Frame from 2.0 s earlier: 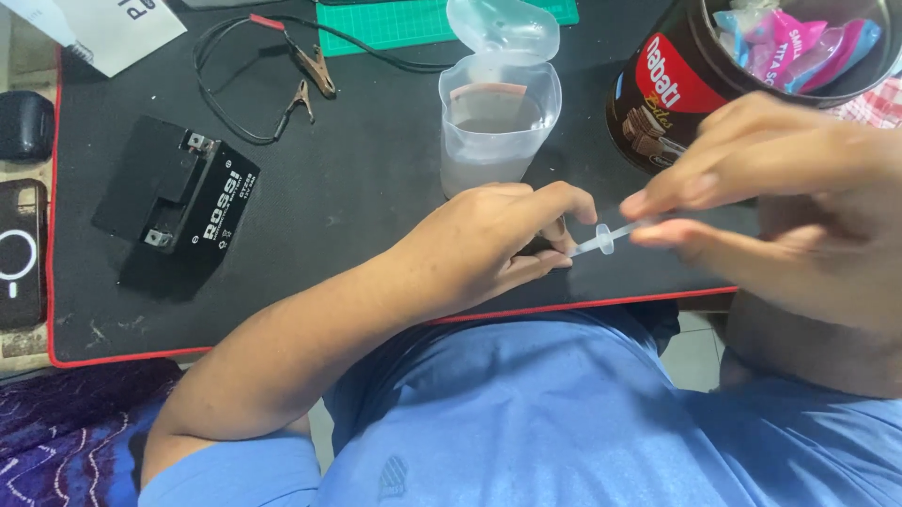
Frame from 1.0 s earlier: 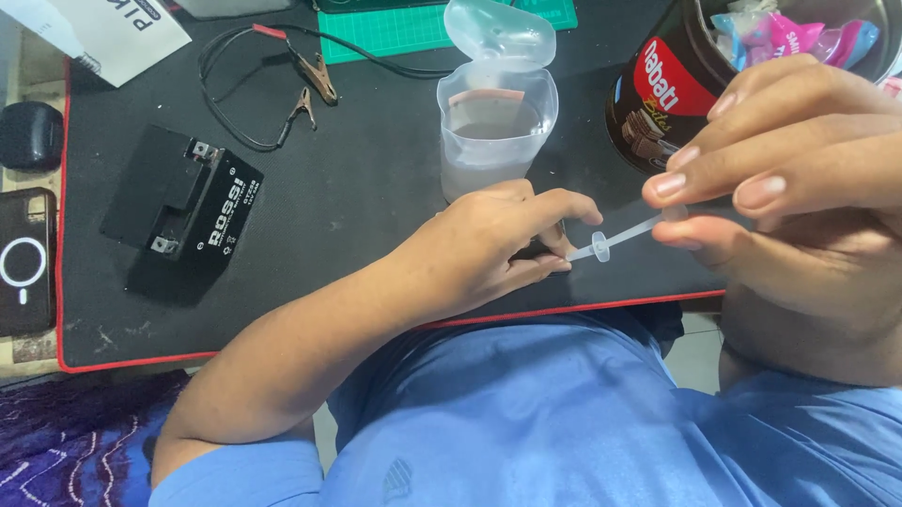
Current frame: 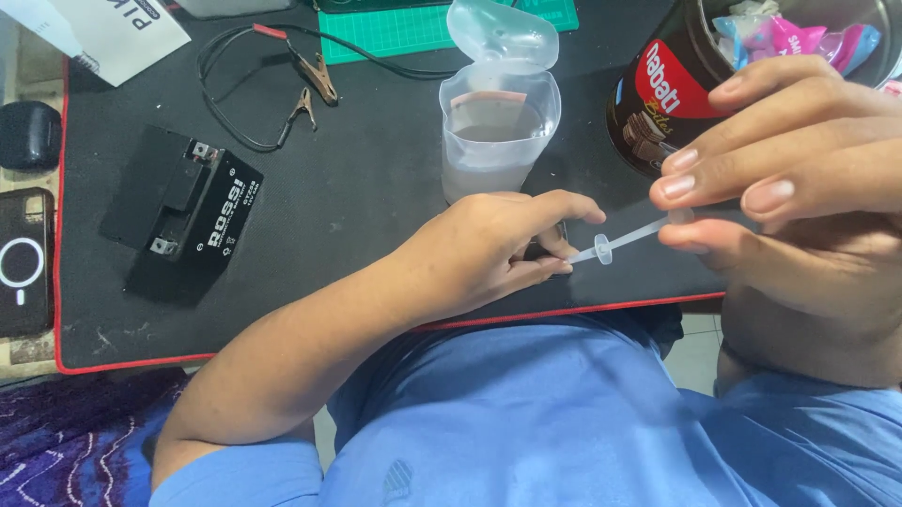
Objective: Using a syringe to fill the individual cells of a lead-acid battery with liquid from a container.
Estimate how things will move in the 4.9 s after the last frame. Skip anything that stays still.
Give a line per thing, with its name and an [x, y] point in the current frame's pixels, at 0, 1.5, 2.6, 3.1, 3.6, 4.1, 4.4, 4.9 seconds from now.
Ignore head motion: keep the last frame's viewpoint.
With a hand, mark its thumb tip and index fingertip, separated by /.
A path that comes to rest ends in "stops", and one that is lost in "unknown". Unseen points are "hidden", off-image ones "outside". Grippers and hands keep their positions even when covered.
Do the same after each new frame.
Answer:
clear plastic syringe: [603, 249] [637, 233] [622, 20] [612, 37] [597, 50] [593, 61] [626, 43] [656, 247]
left hand: [565, 272]/[595, 223] [545, 270]/[559, 227] [419, 101]/[393, 43] [425, 106]/[393, 40] [428, 109]/[398, 45] [424, 107]/[401, 37] [422, 110]/[397, 41] [518, 297]/[509, 286]
right hand: [657, 219]/[758, 210] [639, 260]/[775, 140] [608, 26]/outside [612, 36]/outside [615, 35]/outside [626, 43]/[683, 20] [671, 19]/outside [692, 243]/[722, 232]

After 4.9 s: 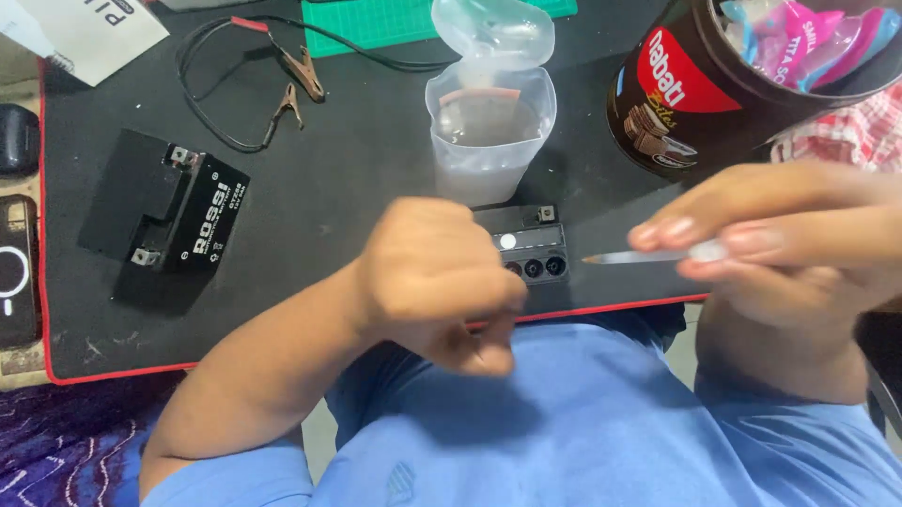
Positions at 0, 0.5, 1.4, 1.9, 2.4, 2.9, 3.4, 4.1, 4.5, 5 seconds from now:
clear plastic syringe: [655, 256] [579, 254] [583, 260] [588, 259] [607, 268] [586, 268] [558, 264] [574, 251] [578, 251] [553, 260]
left hand: [508, 316]/[499, 301] [534, 276]/[532, 275] [538, 258]/[572, 236] [516, 259]/[580, 208] [514, 255]/[576, 209] [509, 253]/[576, 202] [508, 246]/[572, 214] [506, 242]/[566, 218] [509, 241]/[563, 216] [480, 234]/[549, 235]
right hand: [694, 253]/[727, 242] [594, 267]/[609, 244] [602, 269]/[603, 253] [605, 258]/[619, 251] [631, 267]/[654, 255] [613, 263]/[624, 254] [574, 267]/[588, 252] [602, 237]/[621, 228] [603, 240]/[625, 228] [573, 262]/[582, 242]

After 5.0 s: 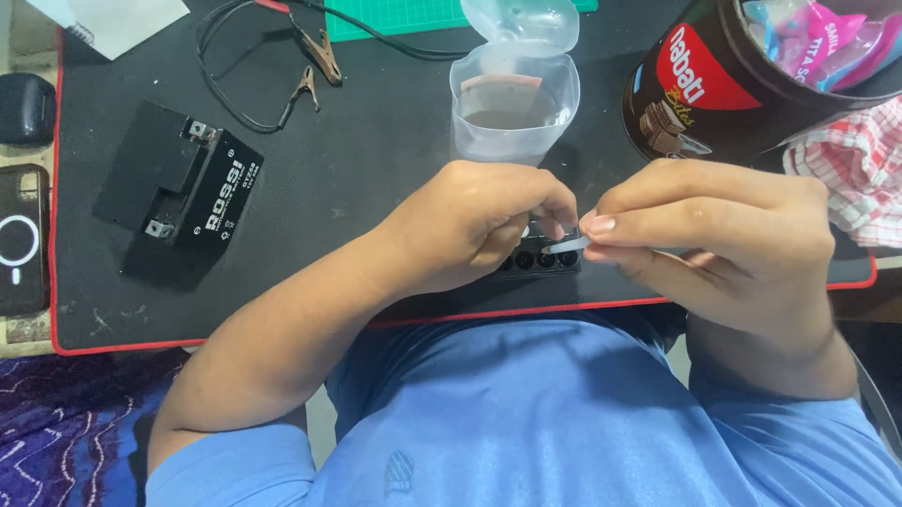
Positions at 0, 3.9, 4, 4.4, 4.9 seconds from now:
clear plastic syringe: [569, 245] [577, 227] [582, 233] stops
left hand: [495, 220]/[565, 223] [544, 257]/[528, 226] stops

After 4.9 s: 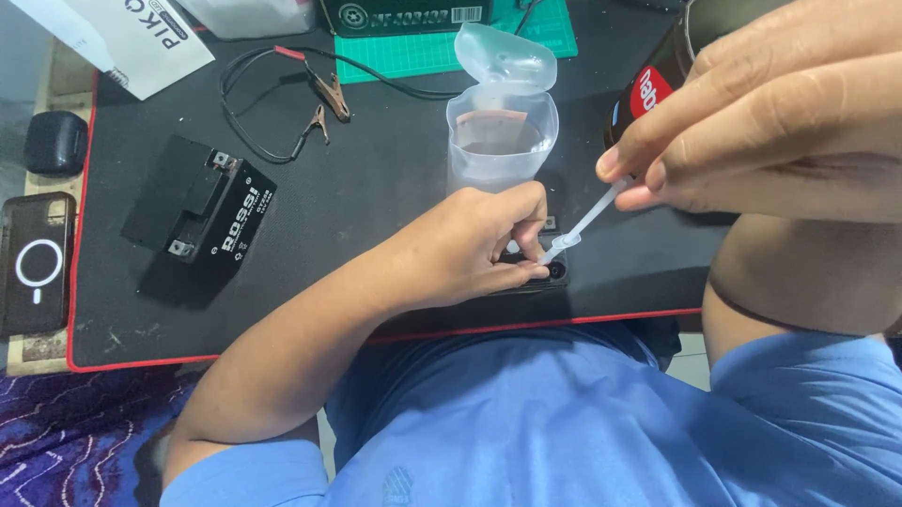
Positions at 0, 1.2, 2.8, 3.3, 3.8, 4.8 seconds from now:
clear plastic syringe: [567, 241] [568, 244] [608, 229] [606, 139] [605, 92] [579, 90]
left hand: [535, 272]/[514, 241] [533, 272]/[515, 241] [544, 281]/[526, 234] [431, 138]/[406, 165] [454, 154]/[428, 178] [451, 155]/[425, 177]
right hand: [653, 218]/[652, 187] [656, 235]/[658, 204] [720, 136]/[563, 226] unknown

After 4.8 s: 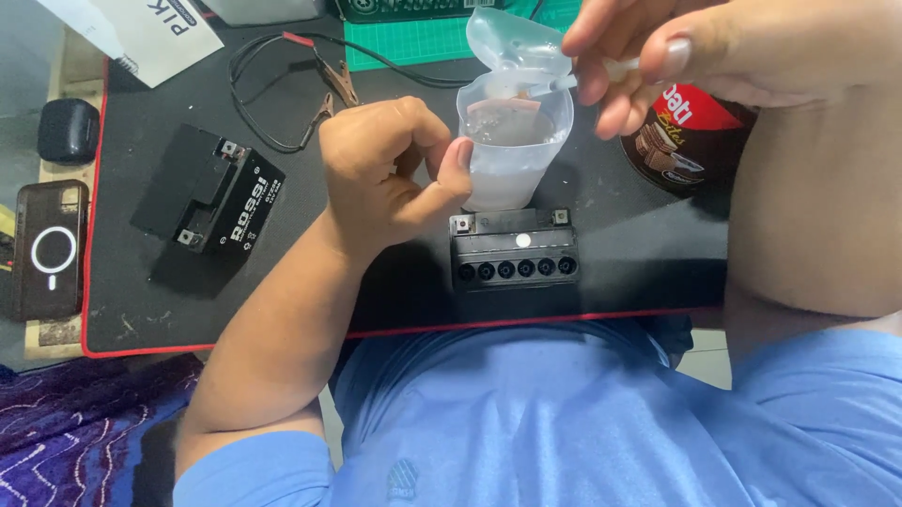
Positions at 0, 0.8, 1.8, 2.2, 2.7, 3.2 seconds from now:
clear plastic syringe: [599, 75] [574, 88] [719, 38] [629, 250] [580, 251] [567, 254]
left hand: [465, 142]/[437, 165] [468, 144]/[440, 166] [464, 157]/[431, 185] [493, 294]/[471, 244] [515, 288]/[488, 247] [509, 262]/[496, 234]
right hand: [648, 67]/[567, 54] [626, 85]/[572, 57] [748, 114]/[725, 8] [697, 262]/[655, 244] [603, 242]/[589, 227] [583, 246]/[565, 227]

